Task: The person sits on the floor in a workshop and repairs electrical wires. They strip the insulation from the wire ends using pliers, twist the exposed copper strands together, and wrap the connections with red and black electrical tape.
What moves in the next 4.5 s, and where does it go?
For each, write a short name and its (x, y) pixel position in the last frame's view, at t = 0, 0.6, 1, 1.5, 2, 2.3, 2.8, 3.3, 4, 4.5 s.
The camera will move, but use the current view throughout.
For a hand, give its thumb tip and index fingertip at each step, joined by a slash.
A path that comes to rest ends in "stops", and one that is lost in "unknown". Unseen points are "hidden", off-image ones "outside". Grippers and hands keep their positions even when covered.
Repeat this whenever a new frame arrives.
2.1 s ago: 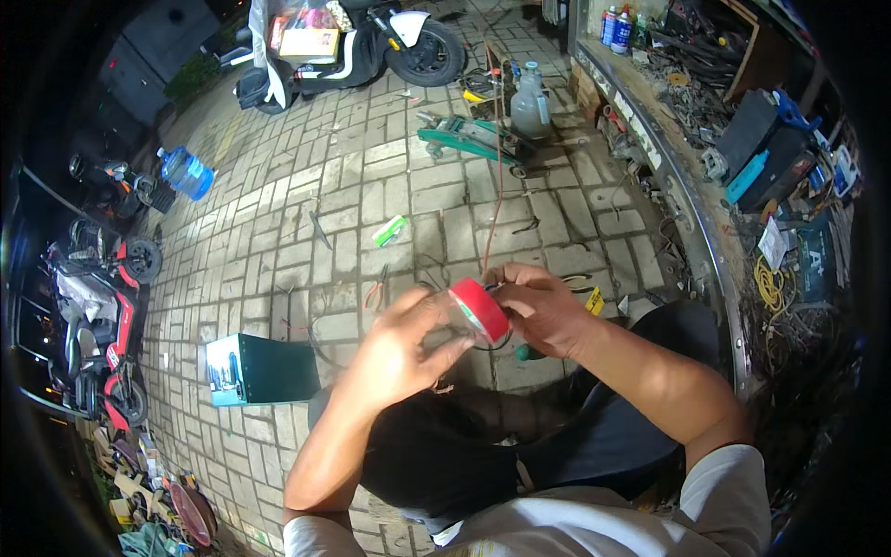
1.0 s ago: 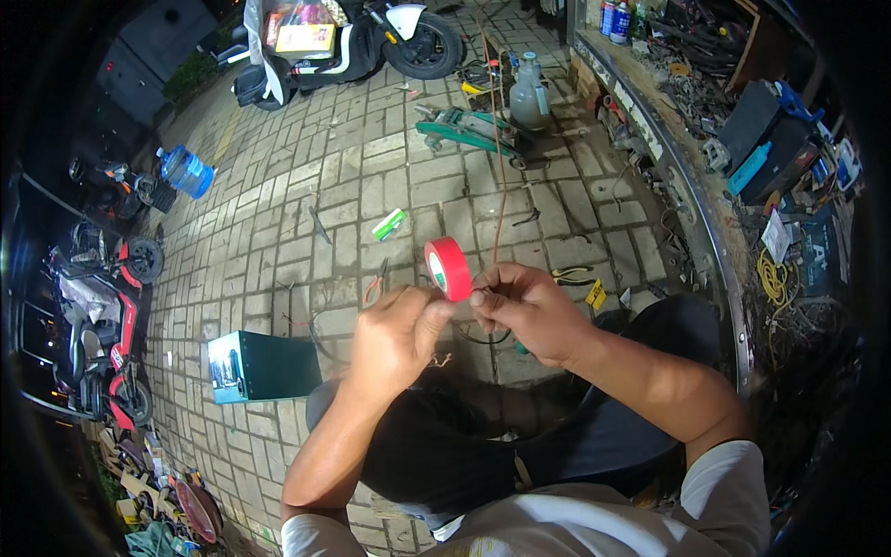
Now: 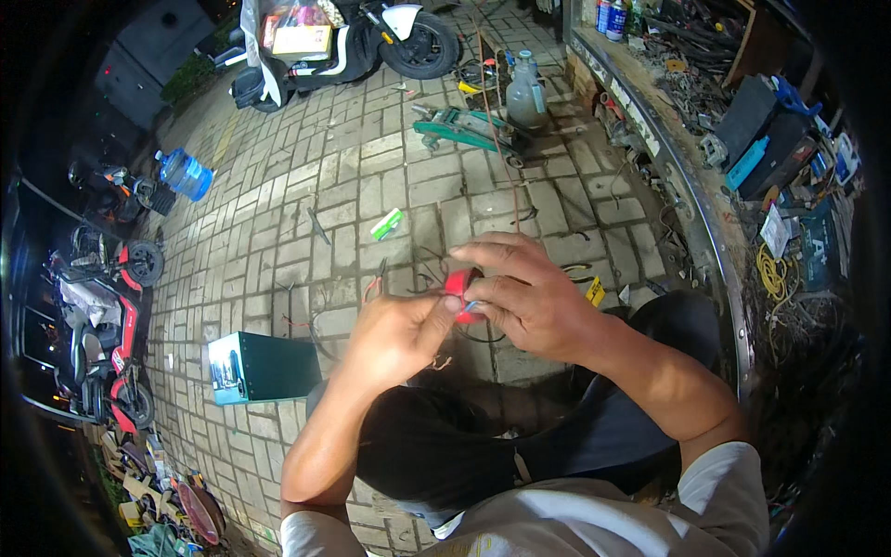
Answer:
red electrical tape roll: (462, 295) (443, 267) (468, 312) (447, 274) (473, 307) (443, 262) (488, 314) (415, 273) (480, 308) (426, 275)
orange cable with spliced red and black wires: (466, 304) (466, 297) (470, 305) (466, 303) (482, 280) (466, 292) (511, 279) (465, 290) (488, 271) (468, 292)
left hand: (456, 302)/(431, 329) (451, 302)/(443, 296) (457, 302)/(442, 333) (445, 297)/(436, 308) (453, 336)/(446, 289) (452, 294)/(435, 304) (495, 351)/(475, 267) (442, 274)/(443, 284) (489, 353)/(460, 271) (434, 258)/(442, 272)
right hand: (477, 299)/(476, 282) (470, 310)/(478, 296) (485, 301)/(482, 288) (472, 317)/(479, 295) (487, 278)/(487, 276) (474, 299)/(480, 288) (504, 271)/(511, 271) (478, 294)/(475, 278) (488, 277)/(480, 265) (483, 300)/(477, 286)

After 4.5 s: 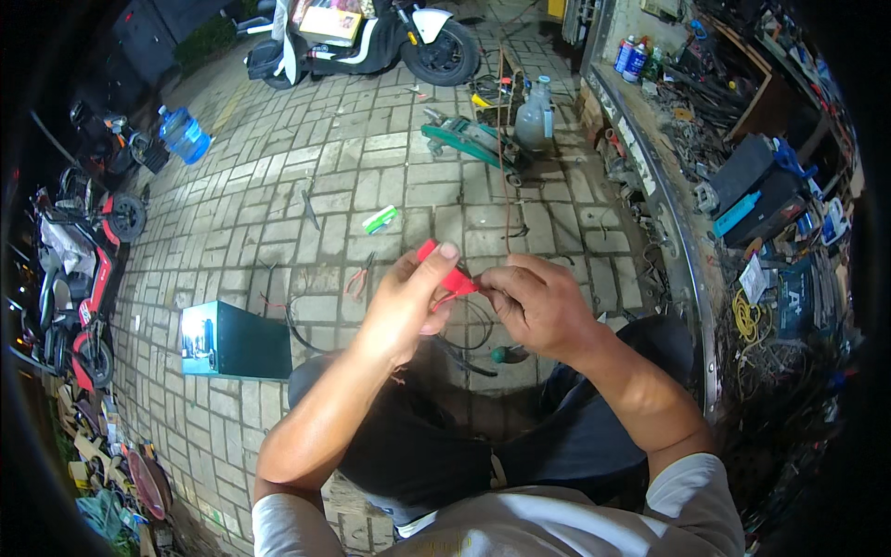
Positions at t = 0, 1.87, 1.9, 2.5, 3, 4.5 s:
red electrical tape roll: (439, 265) (469, 272) (470, 275) (465, 264) (488, 311) (502, 307)
left hand: (451, 248)/(452, 265) (464, 295)/(446, 310) (465, 295)/(447, 312) (470, 299)/(458, 281) (466, 297)/(447, 318) (486, 287)/(483, 286)
right hand: (489, 295)/(489, 280) (490, 299)/(495, 282) (489, 297)/(496, 280) (489, 288)/(489, 285) (497, 287)/(495, 274) (498, 280)/(497, 264)

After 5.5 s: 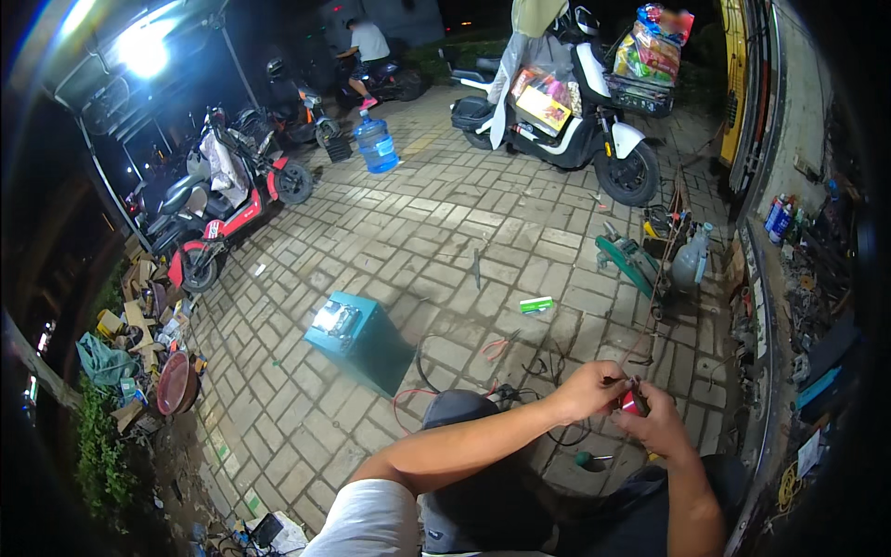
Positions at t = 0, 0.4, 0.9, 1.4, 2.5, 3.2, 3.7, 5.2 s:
red electrical tape roll: (633, 404) (570, 496) (702, 308) hidden (614, 446) stops
orange cable with spliced red and black wires: (622, 380) (589, 352) (607, 357) (597, 361) (616, 333) (645, 350) (648, 374) (628, 388)
left hand: (627, 384)/(622, 394) (597, 336)/(600, 345) (603, 349)/(605, 360) (597, 355)/(587, 375) (605, 342)/(608, 329) (608, 331)/(614, 349) (618, 341)/(631, 325) (620, 358)/(621, 331)
right hand: (614, 418)/(621, 396) (555, 506)/(575, 481) (686, 304)/(699, 302) (601, 429)/(623, 422) (622, 340)/(629, 336) (665, 328)/(653, 334) (686, 336)/(676, 349) (631, 363)/(624, 378)

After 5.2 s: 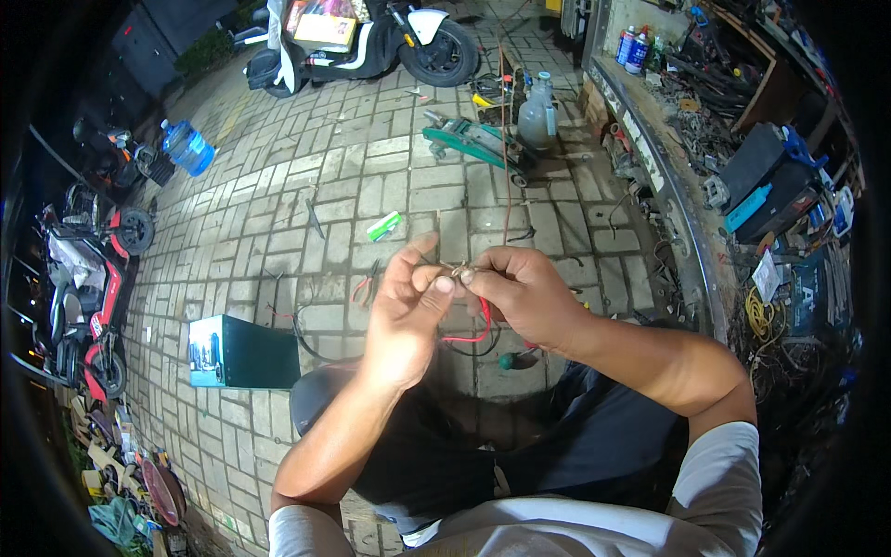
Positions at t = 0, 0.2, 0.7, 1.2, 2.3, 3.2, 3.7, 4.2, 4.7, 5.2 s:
orange cable with spliced red and black wires: (480, 309) (480, 312) (468, 306) (491, 274) (415, 279) (379, 273) (399, 270) (400, 275) (402, 286) (402, 268)
yellow and black pliers: hidden hidden hidden hidden (543, 279) (425, 269) (438, 268) (447, 275) (453, 280) (459, 257)
left hand: (447, 279)/(440, 240) (445, 280)/(452, 261) (421, 265)/(427, 246) (457, 281)/(445, 246) (393, 254)/(415, 256) (377, 279)/(386, 283) (403, 279)/(405, 295) (414, 285)/(414, 297) (442, 289)/(410, 305) (448, 255)/(399, 292)
right hand: (470, 276)/(471, 296) (467, 281)/(469, 298) (476, 268)/(470, 275) (482, 250)/(485, 253) (544, 279)/(551, 289) (494, 292)/(468, 268) (498, 287)/(473, 262) (492, 300)/(477, 275) (477, 314)/(473, 289) (471, 293)/(469, 267)

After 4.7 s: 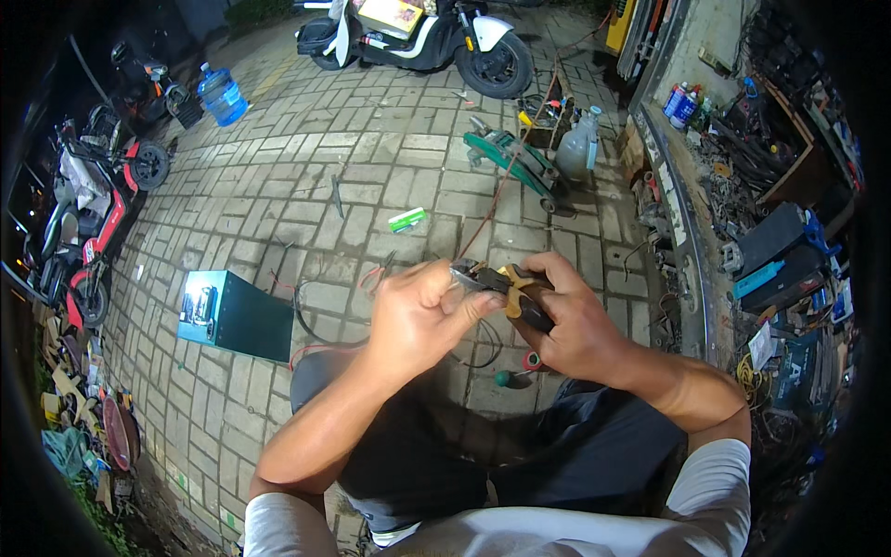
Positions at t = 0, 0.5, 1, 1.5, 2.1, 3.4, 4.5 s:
orange cable with spliced red and black wires: (452, 283) (453, 265) (449, 271) (456, 269) (493, 308) (502, 319) (499, 332)
yellow and black pliers: (507, 288) (512, 266) (575, 269) (586, 281) (609, 306) stops
left hand: (492, 295)/(455, 304) (503, 262)/(443, 288) (444, 239)/(460, 225) (408, 223)/(434, 199) (497, 299)/(489, 285) (487, 292)/(481, 269) (488, 312)/(495, 307)
right hand: (515, 326)/(517, 301) (512, 304)/(515, 279) (584, 284)/(599, 272) (508, 302)/(493, 284) (505, 296)/(503, 290) (506, 287)/(497, 293) (508, 291)/(513, 312)

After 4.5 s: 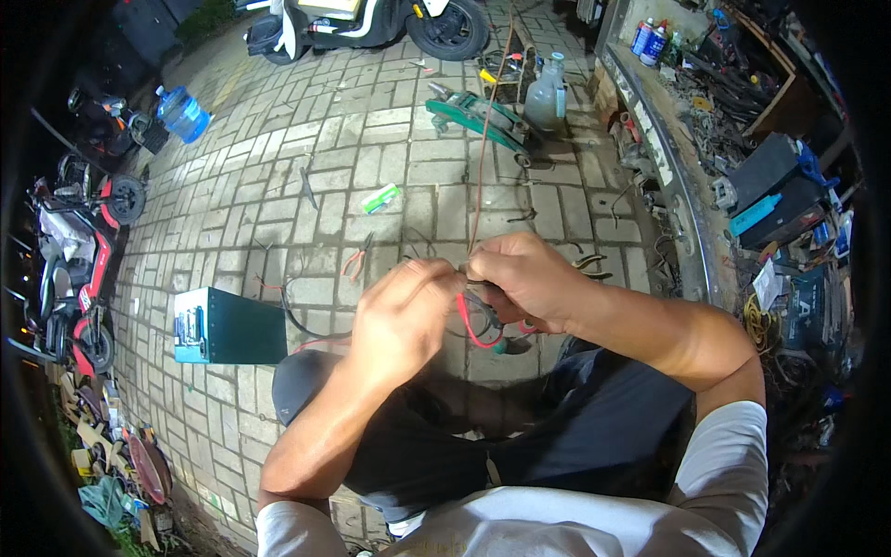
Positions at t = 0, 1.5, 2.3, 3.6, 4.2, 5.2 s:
orange cable with spliced red and black wires: (465, 309) (480, 309) (488, 277) (494, 290) (491, 294) (501, 277)
left hand: (450, 289)/(454, 283) (464, 275)/(464, 268) (468, 291)/(458, 241) (461, 273)/(465, 321) (454, 270)/(448, 321) (490, 288)/(494, 245)
right hand: (469, 263)/(478, 284) (486, 286)/(458, 280) (490, 262)/(488, 252) (496, 286)/(493, 278) (486, 296)/(480, 280) (502, 265)/(493, 255)

